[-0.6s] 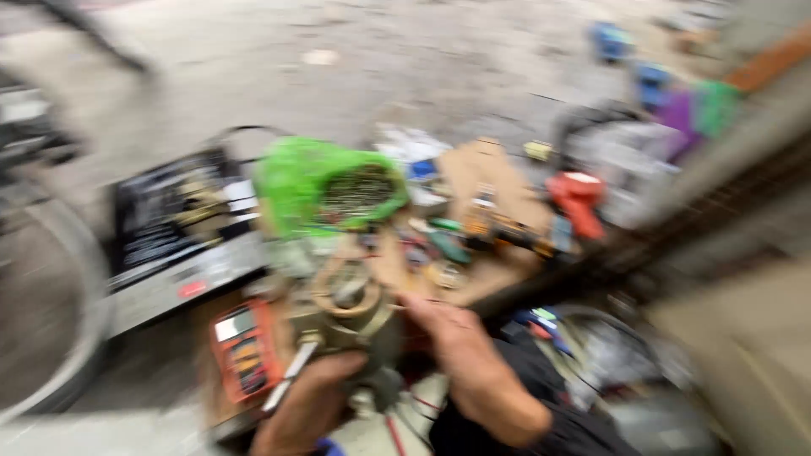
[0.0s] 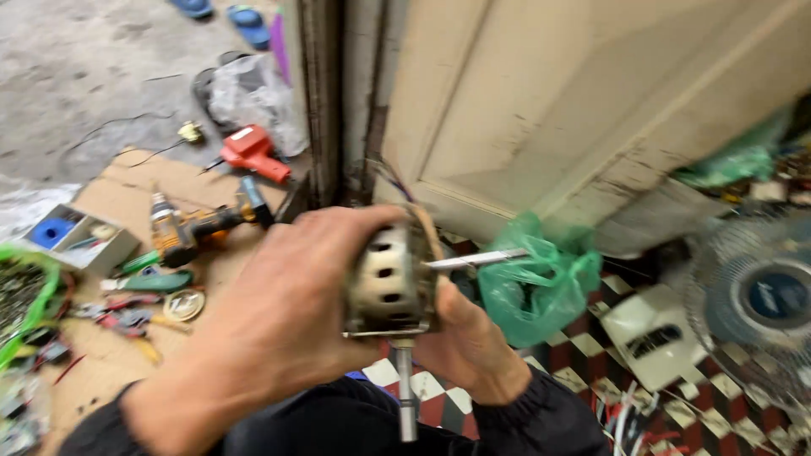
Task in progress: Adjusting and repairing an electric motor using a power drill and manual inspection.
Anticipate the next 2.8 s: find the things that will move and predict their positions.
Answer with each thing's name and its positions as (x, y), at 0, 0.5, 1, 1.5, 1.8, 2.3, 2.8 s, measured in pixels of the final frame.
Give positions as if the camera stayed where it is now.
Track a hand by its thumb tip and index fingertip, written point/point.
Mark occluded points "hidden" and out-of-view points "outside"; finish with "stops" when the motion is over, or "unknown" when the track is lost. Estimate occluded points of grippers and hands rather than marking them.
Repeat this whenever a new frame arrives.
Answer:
metal electric fan motor: (390, 281) (638, 308) (565, 330) (626, 288) (606, 277) (560, 294) (536, 239)
translucent teal-green plastic bag: (537, 284) (537, 284) (549, 243) (572, 250) (574, 249) (582, 249) (574, 252)
left hand: (365, 357)/(396, 216) (490, 291)/(480, 259) (514, 245)/(519, 226) (548, 207)/(550, 217) (555, 217)/(556, 232) (542, 207)/(543, 198) (516, 200)/(519, 196)
right hand: (437, 297)/(385, 263) (667, 318)/(650, 298) (582, 345)/(576, 344) (611, 283)/(647, 284) (604, 281)/(622, 265) (550, 292)/(574, 284) (526, 243)/(548, 223)

